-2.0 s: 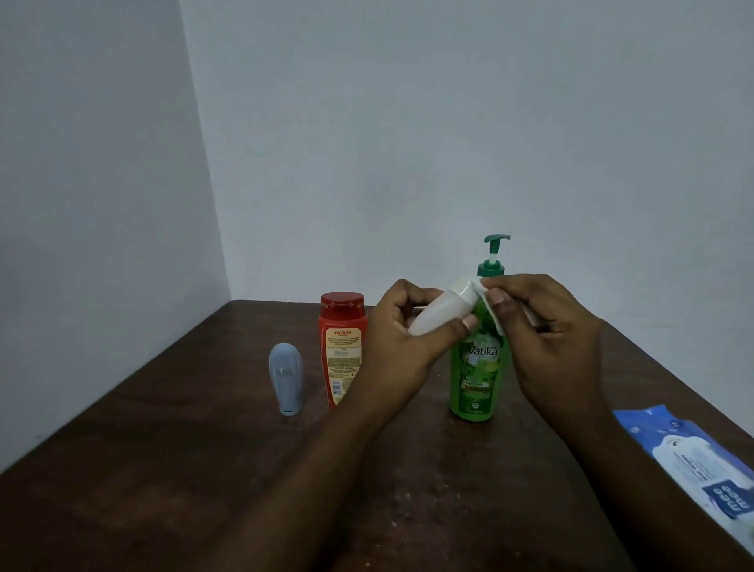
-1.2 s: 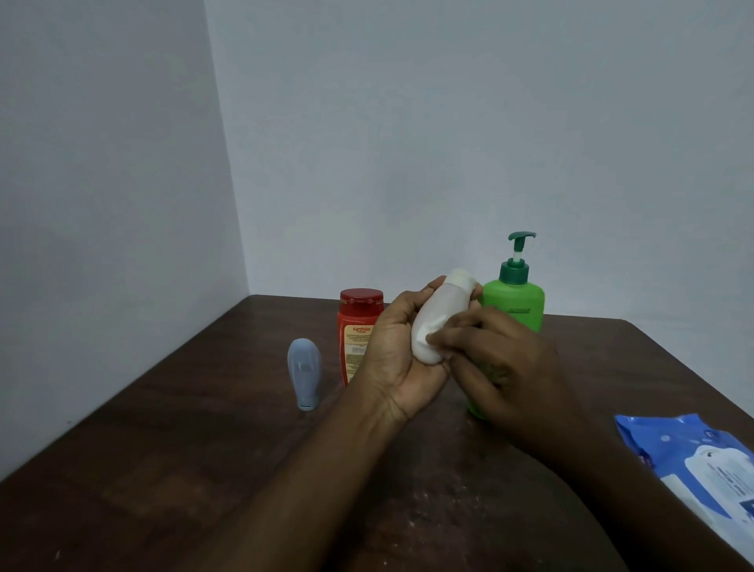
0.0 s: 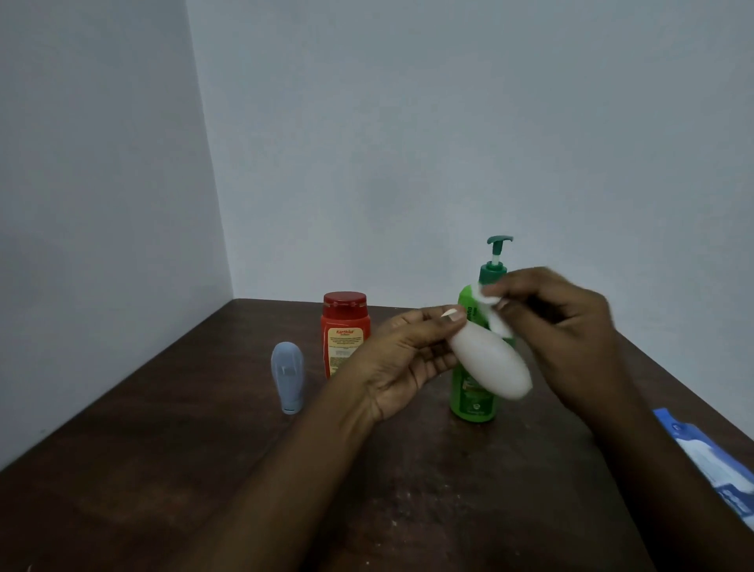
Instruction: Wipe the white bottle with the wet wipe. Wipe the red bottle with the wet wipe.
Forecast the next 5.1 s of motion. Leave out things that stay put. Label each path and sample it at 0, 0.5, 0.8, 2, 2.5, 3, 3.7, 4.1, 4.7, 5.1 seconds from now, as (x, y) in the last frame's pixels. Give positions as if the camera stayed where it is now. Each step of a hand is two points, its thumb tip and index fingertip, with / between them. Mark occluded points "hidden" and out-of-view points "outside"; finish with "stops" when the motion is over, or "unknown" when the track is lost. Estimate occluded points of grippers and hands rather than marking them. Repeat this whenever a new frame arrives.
small white squeeze bottle: (487, 357) (488, 357) (465, 319) (485, 274) (495, 289) (508, 323) (478, 269) (482, 262) (431, 353) (422, 371)
white wet wipe: (490, 308) (481, 337) (488, 325) (465, 292) (487, 309) (514, 304) (490, 295) (490, 294) (554, 285) (545, 291)
left hand: (460, 321)/(466, 315) (458, 311)/(461, 320) (439, 296)/(440, 301) (451, 320)/(446, 311) (474, 332)/(473, 321) (491, 350)/(489, 338) (480, 319)/(455, 317) (472, 306)/(451, 309) (440, 383)/(430, 374) (424, 397)/(412, 373)
right hand: (500, 303)/(485, 295) (502, 329)/(476, 332) (506, 323)/(484, 321) (488, 309)/(476, 291) (509, 307)/(492, 298) (532, 303)/(506, 301) (495, 297)/(491, 288) (502, 299)/(493, 289) (582, 291)/(565, 286) (569, 296)/(553, 289)

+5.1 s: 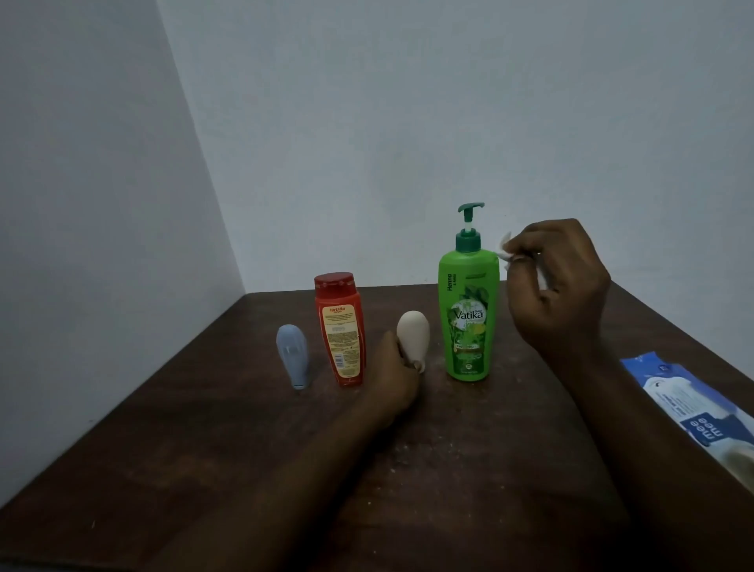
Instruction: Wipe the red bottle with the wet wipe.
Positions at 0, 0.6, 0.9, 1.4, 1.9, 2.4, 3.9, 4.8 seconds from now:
red shampoo bottle: (341, 329) (341, 329) (341, 329) (345, 330) (388, 338) (384, 356) (370, 332) (400, 342)
white wet wipe: (509, 250) (502, 254) (506, 254) (468, 265) (395, 253) (348, 299) (361, 296) (372, 293)
left hand: (419, 363)/(408, 342) (415, 382)/(379, 322) (379, 355)/(369, 316) (344, 289)/(341, 264) (364, 265)/(371, 276) (356, 280)/(362, 292) (331, 266)/(337, 274) (350, 275)/(364, 285)
right hand: (531, 252)/(515, 247) (526, 252)/(509, 252) (529, 251)/(513, 249) (490, 259)/(474, 254) (415, 257)/(399, 242) (366, 305)/(357, 292) (384, 298)/(368, 292) (392, 302)/(377, 293)

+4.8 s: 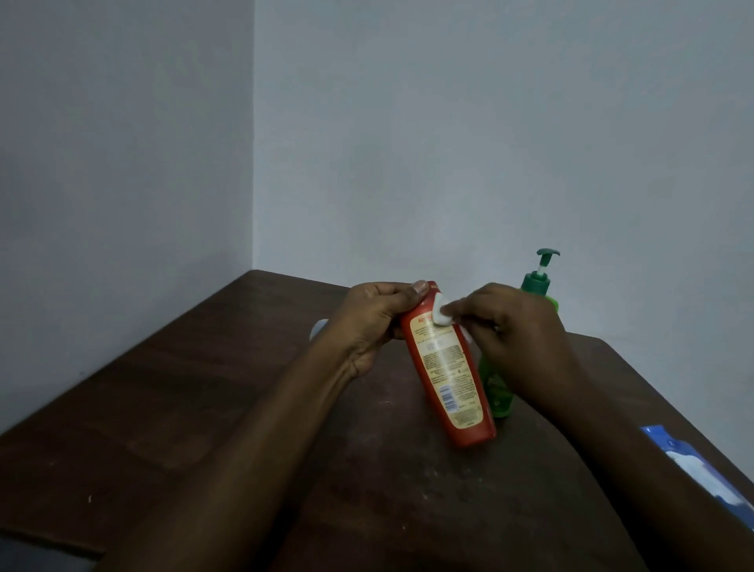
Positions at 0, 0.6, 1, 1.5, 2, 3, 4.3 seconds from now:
red shampoo bottle: (448, 366) (450, 366) (437, 344) (434, 353) (434, 357) (422, 340) (420, 328)
white wet wipe: (442, 311) (440, 310) (458, 378) (485, 330) (479, 335) (441, 313) (444, 323)
left hand: (421, 287)/(428, 300) (421, 290)/(429, 299) (410, 275)/(414, 283) (411, 278)/(412, 288) (415, 280)/(413, 290) (411, 280)/(408, 295) (417, 283)/(416, 292)
right hand: (460, 326)/(449, 313) (459, 348)/(446, 312) (485, 442)/(457, 387) (514, 304)/(491, 305) (484, 326)/(477, 315) (408, 380)/(430, 303) (414, 406)/(420, 334)

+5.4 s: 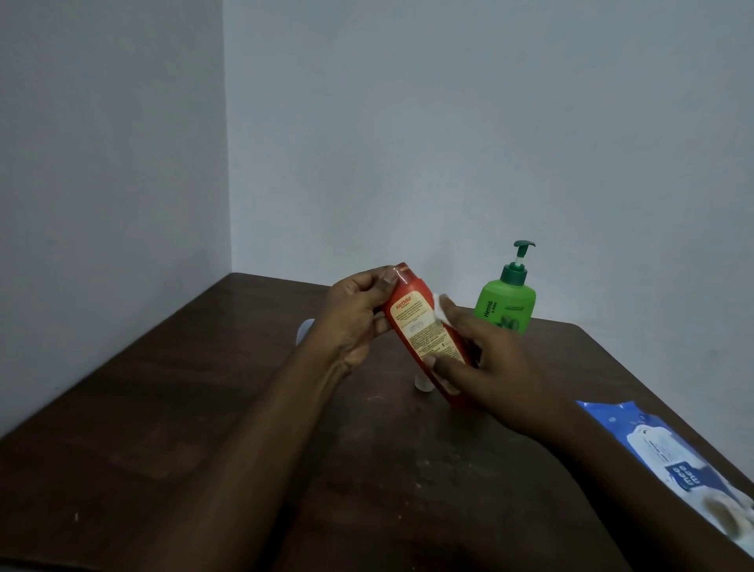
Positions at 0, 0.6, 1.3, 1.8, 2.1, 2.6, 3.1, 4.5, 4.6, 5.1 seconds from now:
red shampoo bottle: (425, 334) (394, 334) (386, 334) (376, 333) (417, 341) (381, 330) (393, 339) (388, 345) (394, 353) (386, 371)
white wet wipe: (442, 310) (421, 334) (400, 329) (387, 320) (404, 336) (393, 335) (425, 348) (398, 322) (400, 318) (421, 355)
left hand: (394, 278)/(404, 279) (362, 257)/(382, 262) (382, 260)/(364, 266) (374, 258)/(356, 269) (379, 261)/(362, 271) (382, 259)/(365, 268) (355, 247)/(338, 264) (372, 254)/(357, 272) (369, 250)/(353, 267) (327, 229)/(371, 246)
right hand: (424, 356)/(435, 292) (421, 366)/(423, 330) (378, 391)/(403, 311) (363, 383)/(388, 301) (352, 418)/(382, 347) (355, 390)/(392, 322) (385, 405)/(432, 324) (389, 384)/(409, 306) (370, 342)/(378, 297) (397, 381)/(388, 354)

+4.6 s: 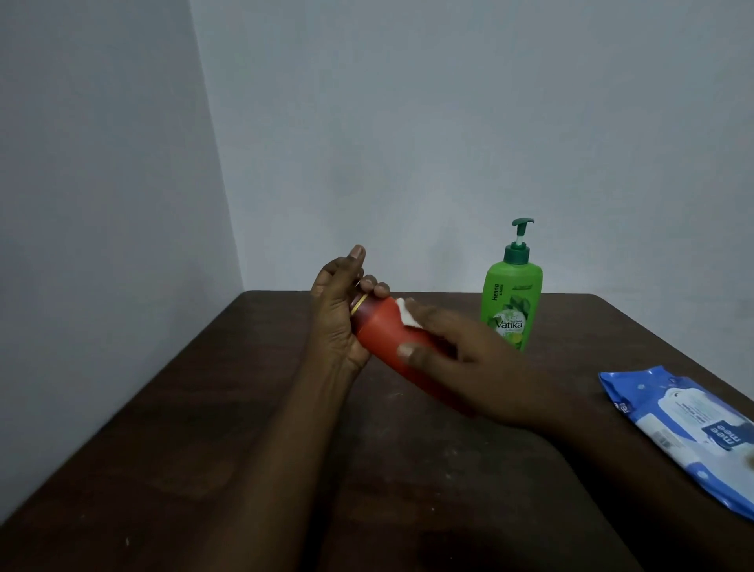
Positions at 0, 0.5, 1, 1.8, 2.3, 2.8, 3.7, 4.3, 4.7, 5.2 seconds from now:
red shampoo bottle: (406, 349) (401, 368) (417, 318) (436, 353) (454, 364) (452, 360) (427, 331) (418, 323) (442, 353) (458, 361)
white wet wipe: (408, 314) (433, 347) (447, 292) (458, 277) (461, 288) (456, 288) (461, 276) (427, 269) (458, 289) (475, 293)
left hand: (368, 252)/(355, 271) (324, 237)/(370, 247) (426, 287)/(417, 272) (443, 341)/(444, 334) (459, 348)/(462, 345) (460, 346)/(460, 340) (441, 305)/(432, 303) (427, 294)/(427, 302) (465, 328)/(456, 327) (474, 345)/(470, 334)
right hand: (381, 341)/(383, 296) (413, 376)/(401, 351) (432, 303)/(424, 279) (511, 252)/(450, 269) (514, 255)/(446, 279) (518, 253)/(447, 280) (497, 259)/(459, 260) (416, 327)/(426, 264) (467, 287)/(447, 267) (502, 272)/(452, 276)

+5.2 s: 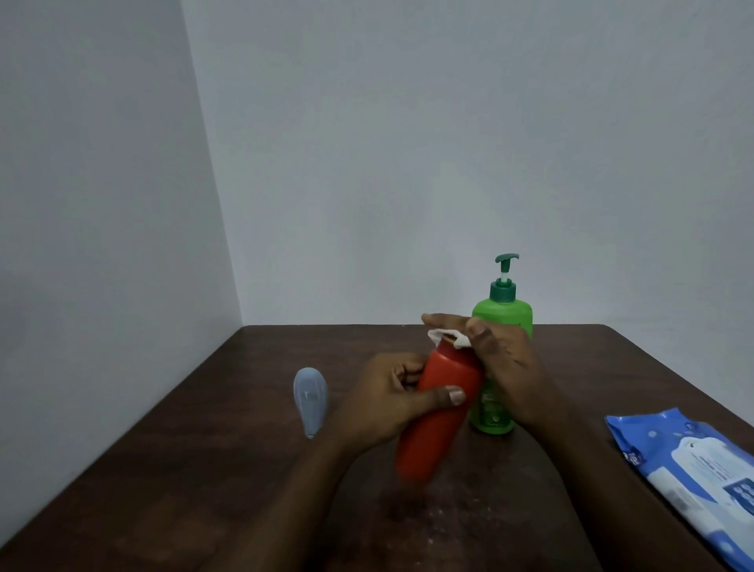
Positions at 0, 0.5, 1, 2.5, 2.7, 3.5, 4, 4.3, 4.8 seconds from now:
red shampoo bottle: (438, 408) (431, 403) (429, 398) (399, 347) (355, 320) (376, 324) (369, 322) (373, 324) (413, 378)
white wet wipe: (449, 337) (448, 343) (447, 339) (458, 338) (434, 366) (409, 383) (405, 388) (400, 395) (447, 382)
left hand: (454, 390)/(451, 378) (448, 384)/(446, 366) (446, 381)/(442, 361) (398, 324)/(397, 313) (351, 297)/(348, 294) (388, 316)/(352, 289) (381, 309)/(348, 283) (387, 310)/(358, 283) (419, 354)/(413, 326)
right hand: (472, 316)/(428, 317) (462, 320)/(428, 312) (439, 337)/(429, 318) (471, 318)/(453, 312) (451, 347)/(430, 349) (437, 350)/(406, 364) (443, 340)/(398, 370) (425, 350)/(394, 375) (453, 327)/(415, 336)

